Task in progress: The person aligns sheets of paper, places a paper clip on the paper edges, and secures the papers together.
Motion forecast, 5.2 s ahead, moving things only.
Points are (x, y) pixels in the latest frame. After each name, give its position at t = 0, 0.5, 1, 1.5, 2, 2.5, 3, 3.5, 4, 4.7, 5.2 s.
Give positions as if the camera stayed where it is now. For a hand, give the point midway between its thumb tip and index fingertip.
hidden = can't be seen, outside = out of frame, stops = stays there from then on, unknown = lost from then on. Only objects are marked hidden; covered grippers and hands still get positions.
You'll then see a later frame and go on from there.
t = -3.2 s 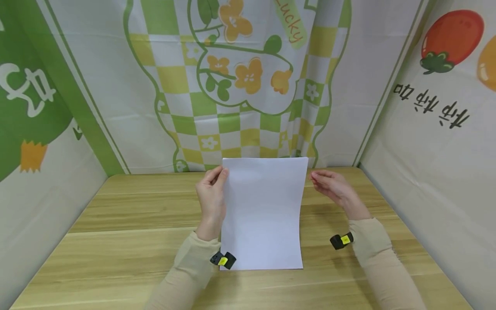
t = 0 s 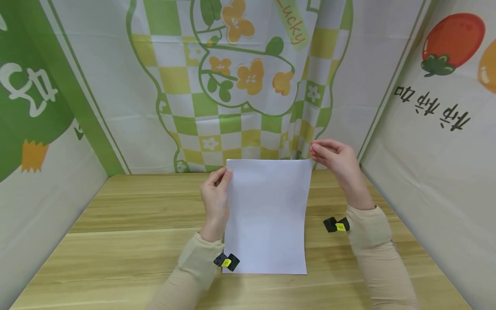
pink paper clip: (312, 151) (303, 148) (290, 145) (280, 147) (271, 149) (265, 151) (260, 153) (259, 154) (256, 156) (252, 157) (250, 159)
right hand: (304, 144) (295, 142) (283, 140) (273, 142) (264, 144) (258, 145) (253, 147) (251, 149) (250, 151) (246, 153) (245, 155)

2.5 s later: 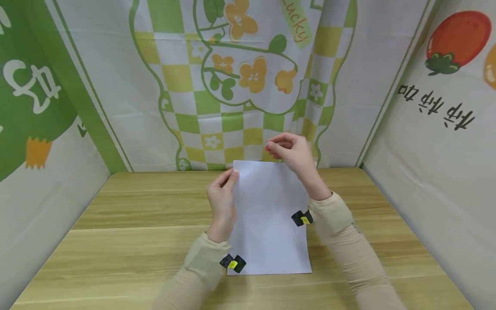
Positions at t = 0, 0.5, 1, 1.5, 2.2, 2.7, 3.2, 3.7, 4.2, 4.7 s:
pink paper clip: (267, 149) (263, 151) (261, 152) (258, 154) (254, 155) (252, 158) stops
right hand: (260, 143) (256, 146) (254, 148) (252, 149) (249, 151) (247, 153) stops

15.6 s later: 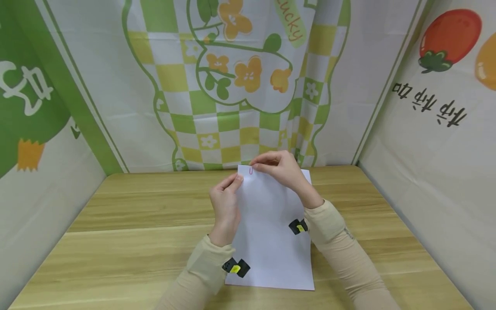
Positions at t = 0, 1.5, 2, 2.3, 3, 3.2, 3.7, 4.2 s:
stack of white paper sheets: (273, 226) (270, 223) (268, 221) (267, 221) (264, 218) (264, 217) stops
pink paper clip: (251, 171) (247, 169) (244, 168) (243, 167) (238, 165) (237, 165) (235, 165) (233, 164)
left hand: (235, 174) (231, 172) (229, 171) (228, 170) (223, 169) (222, 169) (220, 169) (218, 167)
right hand: (246, 164) (254, 163) (261, 162) (269, 161) (285, 158) (287, 159) (287, 174) (283, 183)

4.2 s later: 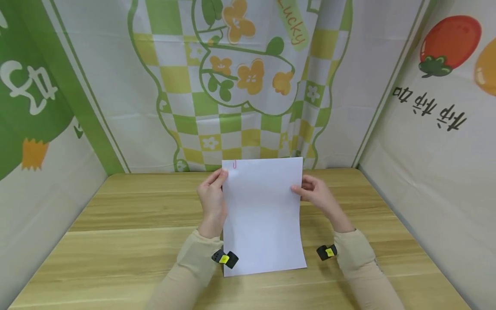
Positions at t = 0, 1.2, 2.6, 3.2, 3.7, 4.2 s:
left hand: (221, 168) (219, 168) (218, 178) (218, 181) (218, 183) (217, 186)
right hand: (285, 184) (282, 187) (281, 189) (278, 188) stops

